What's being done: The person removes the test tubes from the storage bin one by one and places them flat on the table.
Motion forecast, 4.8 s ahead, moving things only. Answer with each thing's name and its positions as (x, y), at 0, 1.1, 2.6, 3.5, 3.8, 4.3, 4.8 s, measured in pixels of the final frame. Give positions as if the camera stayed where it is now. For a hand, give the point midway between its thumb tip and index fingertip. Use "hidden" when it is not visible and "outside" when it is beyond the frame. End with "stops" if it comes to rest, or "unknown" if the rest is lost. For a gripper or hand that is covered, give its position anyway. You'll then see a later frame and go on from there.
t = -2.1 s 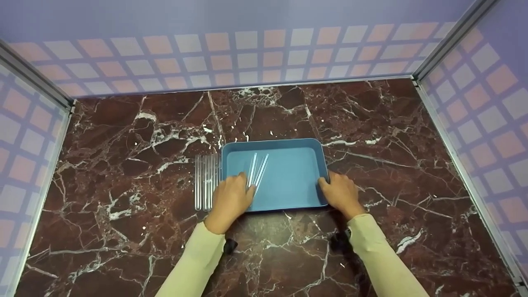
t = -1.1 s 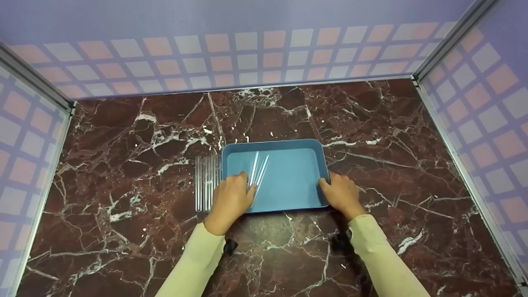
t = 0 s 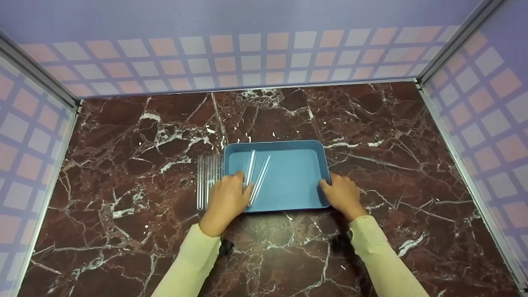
clear glass test tube: (249, 177) (246, 176) (238, 177) (233, 177) (231, 177) (228, 176) (223, 176)
left hand: (245, 182) (242, 181) (235, 183) (229, 182) (228, 182) (224, 182) (220, 183)

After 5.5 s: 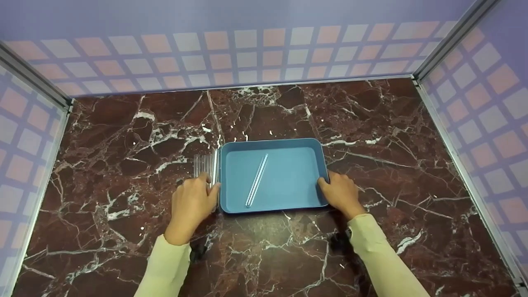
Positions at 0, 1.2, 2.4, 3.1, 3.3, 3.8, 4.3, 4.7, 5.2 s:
clear glass test tube: (214, 177) (206, 179) (197, 181) (196, 183) stops
left hand: (211, 183) (203, 185) (195, 182) (194, 183) (193, 184) (194, 183) (193, 182) (193, 182) (198, 181)

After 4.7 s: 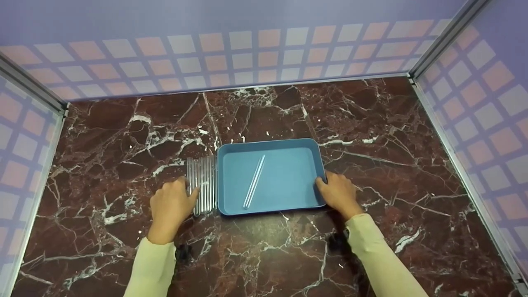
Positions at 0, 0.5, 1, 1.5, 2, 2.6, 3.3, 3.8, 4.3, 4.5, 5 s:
left hand: (190, 184) (195, 183) (202, 178) (208, 177) (213, 175) (221, 175) (227, 175) (229, 174) (233, 175) stops

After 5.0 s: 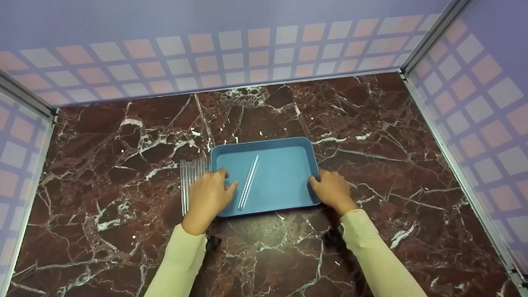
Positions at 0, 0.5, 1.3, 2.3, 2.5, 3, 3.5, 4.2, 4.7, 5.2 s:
left hand: (230, 178) (233, 180) (238, 184) (244, 184) (245, 182) (246, 181) (244, 180) (242, 180) (239, 180) (237, 181)

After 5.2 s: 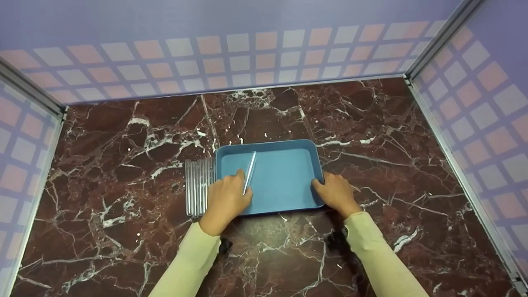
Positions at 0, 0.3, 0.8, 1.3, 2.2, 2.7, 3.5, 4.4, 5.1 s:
clear glass test tube: (248, 179) (246, 178) (242, 177) (241, 176) (237, 173) (233, 173) (227, 172) (217, 176) (214, 177)
left hand: (242, 181) (241, 180) (236, 180) (236, 180) (232, 176) (228, 177) (223, 176) (213, 179) (212, 181)

